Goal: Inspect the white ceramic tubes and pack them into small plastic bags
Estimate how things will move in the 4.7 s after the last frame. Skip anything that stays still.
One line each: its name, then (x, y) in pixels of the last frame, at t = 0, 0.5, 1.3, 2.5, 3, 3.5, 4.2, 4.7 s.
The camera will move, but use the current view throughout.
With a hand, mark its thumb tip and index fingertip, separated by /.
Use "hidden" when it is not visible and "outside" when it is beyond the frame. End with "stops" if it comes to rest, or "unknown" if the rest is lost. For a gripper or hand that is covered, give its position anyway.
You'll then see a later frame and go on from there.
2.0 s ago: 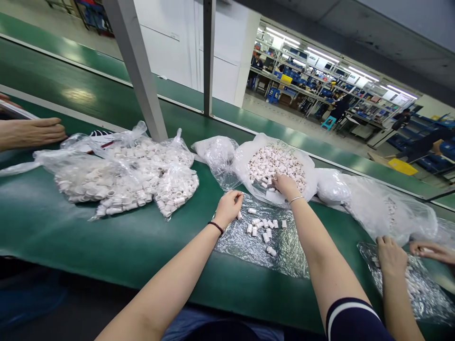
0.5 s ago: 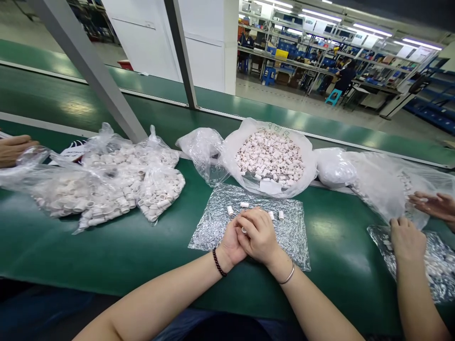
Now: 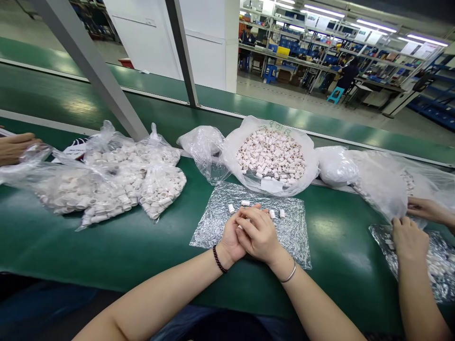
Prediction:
handful of white ceramic tubes: (243, 228) (241, 228) (249, 228) (243, 213) (243, 217) stops
right hand: (240, 228)/(235, 221) (240, 232)/(236, 218) (247, 226)/(246, 210) (250, 221)/(257, 197) (248, 222)/(247, 202) (249, 222)/(258, 200) (239, 231)/(267, 203) (251, 226)/(268, 200)

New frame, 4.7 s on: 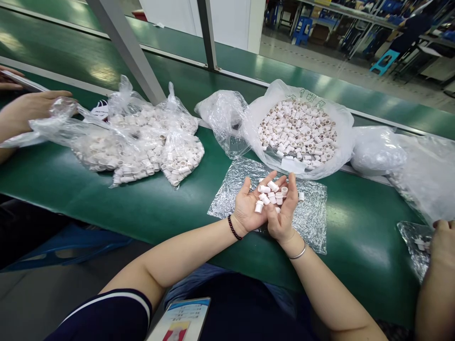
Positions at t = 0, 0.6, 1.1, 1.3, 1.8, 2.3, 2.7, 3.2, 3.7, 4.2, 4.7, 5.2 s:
left hand: (249, 175)/(274, 172) (248, 176)/(278, 175) (246, 175)/(272, 171) (247, 176)/(272, 171) (252, 176)/(267, 169) (288, 269)/(288, 265) (273, 201)/(275, 197) (260, 174)/(260, 173) (255, 170)/(256, 172) (256, 172)/(257, 175) stops
right hand: (271, 205)/(294, 180) (285, 224)/(302, 188) (258, 203)/(275, 177) (258, 201)/(269, 176) (276, 201)/(284, 178) (327, 193)/(343, 171) (311, 185)/(314, 171) (300, 180)/(300, 169) (294, 167)/(291, 167) (299, 172)/(295, 168) (285, 153)/(289, 139) (270, 146)/(272, 138)

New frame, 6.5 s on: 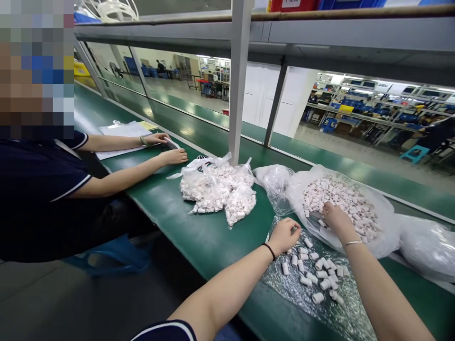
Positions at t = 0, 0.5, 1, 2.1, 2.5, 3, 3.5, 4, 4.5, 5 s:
handful of white ceramic tubes: (323, 218) (306, 252) hidden (316, 266) (316, 260) stops
left hand: (301, 230)/(303, 231) (299, 224)/(318, 240) (306, 236)/(312, 244) (314, 247)/(328, 252) (306, 242)/(322, 244) (296, 233)/(318, 234) (295, 232)/(320, 234) (298, 234)/(320, 236) (305, 239)/(320, 237) (306, 240)/(320, 239)
right hand: (325, 207)/(325, 209) (297, 238)/(295, 233) unknown

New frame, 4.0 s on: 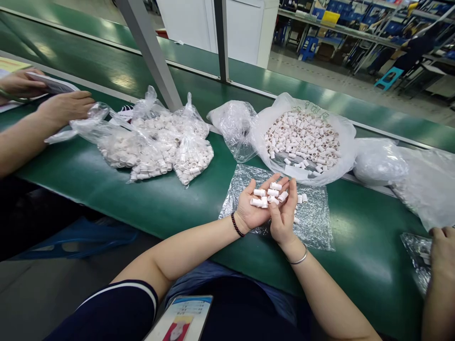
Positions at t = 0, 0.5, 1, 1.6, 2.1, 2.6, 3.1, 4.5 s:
handful of white ceramic tubes: (269, 195) (272, 198) (271, 197) (268, 195) (246, 170) (246, 171) (249, 174) (266, 188)
left hand: (255, 177)/(279, 175) (262, 181)/(279, 176) (263, 182)/(280, 178) (257, 177)/(276, 174) (235, 160)/(249, 152) (236, 159)/(253, 156) (235, 158)/(257, 157) (257, 172)/(264, 170)
right hand: (272, 203)/(294, 182) (263, 203)/(294, 181) (272, 202)/(295, 182) (268, 203)/(295, 182) (318, 181)/(318, 188) (310, 192)/(308, 190) (308, 195)/(309, 190) (309, 200)/(311, 193)

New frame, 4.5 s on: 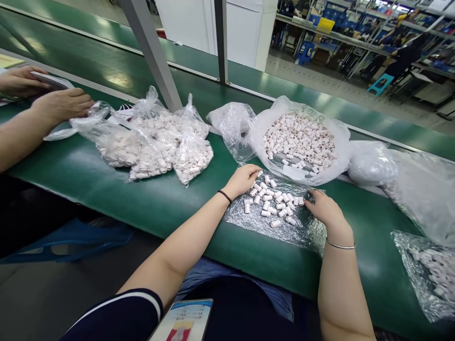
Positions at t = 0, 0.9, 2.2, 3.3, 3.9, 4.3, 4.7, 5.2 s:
handful of white ceramic tubes: hidden hidden (290, 153) (277, 152) (265, 191) (270, 198) (267, 201) (270, 196)
left hand: (256, 173)/(263, 171) (257, 172)/(261, 173) (257, 172)/(261, 172) (258, 166)/(262, 158) (261, 180)/(270, 182) (268, 190)/(273, 190) (263, 186)/(274, 187) (260, 181)/(275, 179)
right hand: (306, 200)/(308, 193) (271, 150)/(278, 142) (287, 148)/(291, 148) (274, 153)/(278, 149) (265, 194)/(264, 183) (276, 201)/(278, 191) (276, 201)/(274, 193) (287, 198)/(302, 181)

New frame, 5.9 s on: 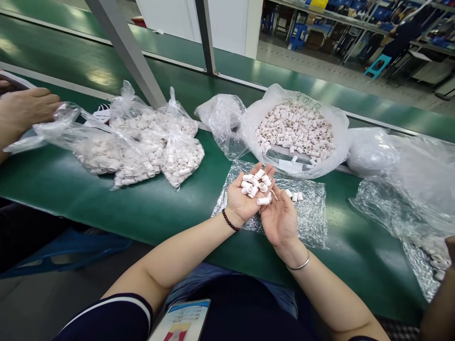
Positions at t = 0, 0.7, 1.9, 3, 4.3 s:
handful of white ceramic tubes: (257, 186) (246, 174) (260, 187) (254, 185) (264, 204)
left hand: (246, 170)/(261, 162) (235, 163)/(249, 151) (249, 173)/(265, 165) (251, 174)/(262, 165) (262, 187)/(279, 184)
right hand: (281, 188)/(268, 181) (279, 188)/(278, 183) (268, 190)/(277, 180) (311, 193)/(311, 187) (268, 216)/(266, 201)

